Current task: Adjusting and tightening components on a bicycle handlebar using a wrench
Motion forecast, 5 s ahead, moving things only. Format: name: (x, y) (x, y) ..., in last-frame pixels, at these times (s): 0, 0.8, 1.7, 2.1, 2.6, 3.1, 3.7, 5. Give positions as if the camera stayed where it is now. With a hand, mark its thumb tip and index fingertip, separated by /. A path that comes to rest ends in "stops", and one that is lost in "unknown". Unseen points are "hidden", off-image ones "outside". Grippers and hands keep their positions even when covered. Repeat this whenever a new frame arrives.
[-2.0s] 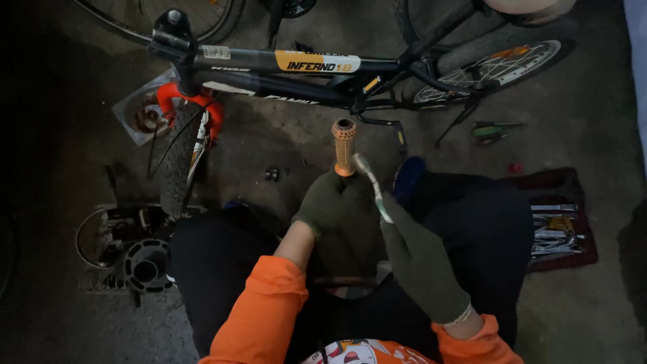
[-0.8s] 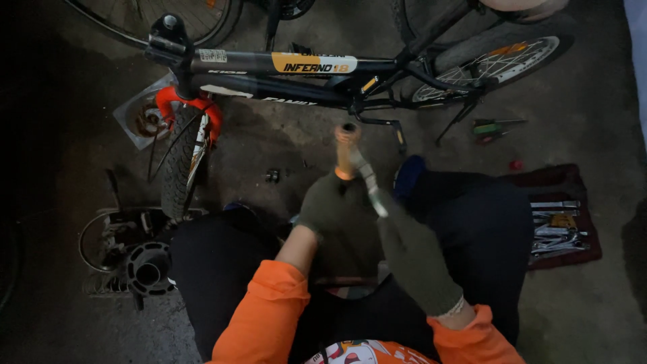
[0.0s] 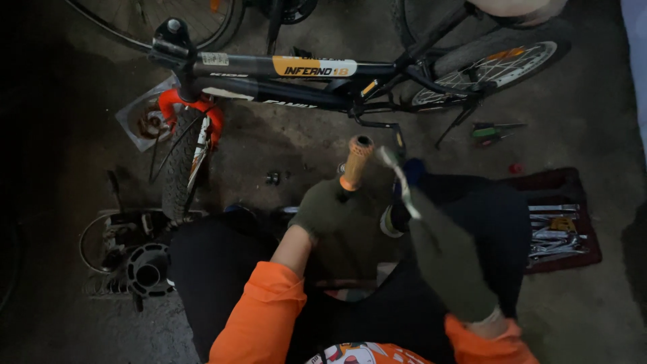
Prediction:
black handlebar with orange grip: (355, 166) (375, 221) (377, 221) (380, 228) (376, 228) (377, 228) (374, 230) (381, 228)
white and green toothbrush: (406, 193) (442, 214) (464, 213) (476, 220) (475, 216) (468, 213) (447, 214) (472, 214)
left hand: (357, 200)/(354, 191) (367, 244)/(354, 230) (359, 232)/(363, 225) (365, 239)/(359, 233) (367, 242)/(361, 231) (373, 238)/(364, 225) (370, 236)/(360, 224) (381, 235)/(368, 227)
right hand: (413, 229)/(412, 195) (496, 223)/(467, 217) (449, 204)/(461, 206) (468, 196)/(481, 193) (466, 193)/(475, 201) (465, 189)/(462, 209) (486, 183)/(455, 213) (475, 190)/(477, 192)

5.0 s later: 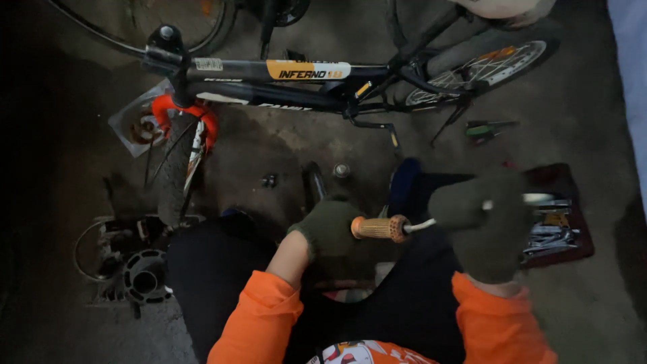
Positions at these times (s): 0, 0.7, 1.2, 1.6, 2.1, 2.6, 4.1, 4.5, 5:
black handlebar with orange grip: (375, 229) (373, 231) (369, 225) (346, 216) (335, 217) (321, 213) (316, 207) (312, 203) (320, 209)
white and green toothbrush: (463, 213) (435, 218) (420, 223) (402, 216) (389, 236) (367, 230) (335, 242) (338, 248) (332, 230)
left hand: (375, 235)/(362, 228) (370, 244)/(369, 213) (375, 247)/(376, 191) (360, 231)/(361, 204) (356, 237)/(348, 217) (326, 204)/(332, 189) (323, 199)/(325, 179) (318, 193)/(313, 167) (322, 193)/(319, 171)
right hand: (465, 190)/(467, 191) (460, 196)/(446, 217) (440, 197)/(422, 218) (420, 214)/(407, 196) (428, 269)/(417, 243) (390, 254)/(377, 223) (345, 286)/(339, 250) (345, 291)/(339, 260) (347, 270)/(336, 242)

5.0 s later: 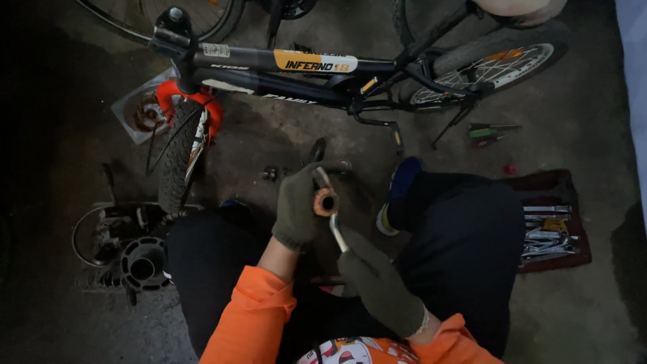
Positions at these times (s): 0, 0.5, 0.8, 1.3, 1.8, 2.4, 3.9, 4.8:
black handlebar with orange grip: (325, 202) (314, 193) (329, 202) (358, 224) (358, 223) (359, 224) stops
white and green toothbrush: (335, 224) (379, 240) (387, 237) (405, 247) (391, 223) (377, 227) (383, 220) (389, 223)
left hand: (327, 187)/(325, 164) (323, 180)/(322, 161) (332, 187)/(332, 170) (348, 195)/(349, 182) (348, 194)/(350, 183) (349, 193)/(352, 187) (353, 192)/(357, 197) (356, 190)/(360, 201)
right hand: (349, 265)/(339, 237) (397, 276)/(380, 237) (417, 275)/(395, 232) (437, 298)/(414, 260) (414, 218)/(408, 231) (412, 237)/(392, 247) (441, 215)/(419, 229) (443, 219)/(416, 235)

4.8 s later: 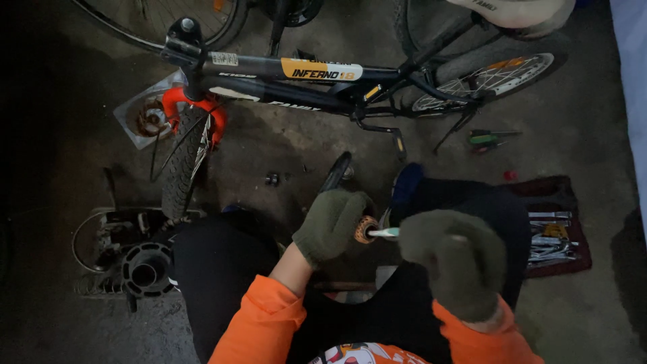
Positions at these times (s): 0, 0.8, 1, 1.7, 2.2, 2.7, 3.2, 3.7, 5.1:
white and green toothbrush: (392, 233) (382, 227) (400, 235) (374, 225) (378, 227) (377, 231) (388, 227) (387, 230) (387, 238)
left hand: (357, 197)/(361, 208) (360, 196)/(363, 211) (358, 195)/(362, 211) (359, 204)/(363, 214) (361, 204)/(358, 214) (364, 218)/(362, 213) (357, 196)/(364, 211) (358, 202)/(363, 212) (385, 251)/(371, 234)
right hand: (446, 229)/(419, 245) (431, 236)/(408, 247) (436, 253)/(432, 245) (404, 231)/(385, 236) (426, 237)/(405, 242) (433, 243)/(417, 256) (439, 234)/(430, 255) (439, 232)/(437, 261) (426, 246)/(401, 242)

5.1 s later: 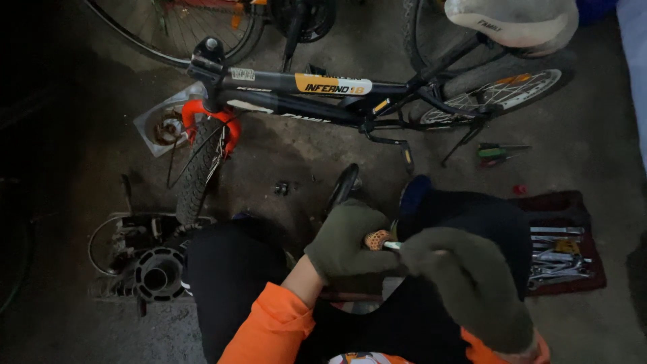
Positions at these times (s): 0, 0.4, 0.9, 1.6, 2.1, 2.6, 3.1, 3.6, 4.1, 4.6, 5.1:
black handlebar with orange grip: (375, 240) (372, 236) (375, 238) (368, 232) (370, 237) (368, 234) (365, 230) (360, 235) (364, 237) (363, 232) (369, 236)
white and green toothbrush: (397, 246) (390, 242) (424, 267) (414, 253) (406, 257) (409, 251) (436, 250) (424, 250) (398, 257) (404, 253) (401, 257)
left hand: (395, 259)/(381, 242) (395, 245)/(381, 243) (394, 253)/(382, 238) (388, 246)/(378, 235) (391, 252)/(381, 237) (377, 241)/(373, 232) (386, 231)/(368, 238) (380, 234)/(360, 242) (374, 248)/(370, 237) (376, 239)/(369, 232) (381, 246)/(373, 236)
right hand: (436, 255)/(412, 250) (409, 277)/(395, 259) (408, 293)/(402, 270) (401, 255)/(391, 238) (394, 256)/(385, 239) (409, 251)/(406, 235) (424, 244)/(414, 233) (431, 245)/(424, 228) (400, 264)/(388, 252) (413, 262)/(405, 251) (398, 265)/(390, 250)

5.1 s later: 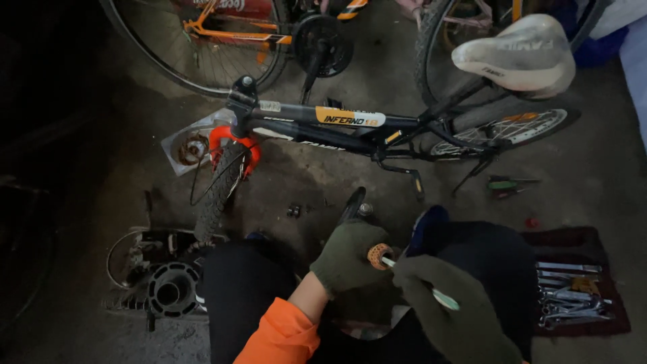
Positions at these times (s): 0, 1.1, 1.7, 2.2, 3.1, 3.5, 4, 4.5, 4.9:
black handlebar with orange grip: (378, 256) (384, 256) (382, 254) (373, 247) (370, 248) (378, 257) (378, 251) (376, 250) (370, 242)
white and green toothbrush: (409, 277) (414, 269) (428, 276) (434, 270) (454, 275) (453, 270) (447, 264) (435, 264) (465, 283)
left hand: (390, 266)/(383, 256) (394, 266)/(392, 254) (392, 261)/(391, 253) (386, 253)/(386, 247) (386, 256)/(380, 249) (390, 263)/(382, 257) (384, 253)/(378, 252) stops
right hand: (406, 285)/(399, 270) (423, 271)/(420, 253) (432, 274)/(427, 255) (439, 265)/(436, 244) outside (494, 259)/(485, 244) (485, 257)/(485, 243) (471, 256)/(466, 242) (525, 287)/(507, 263)

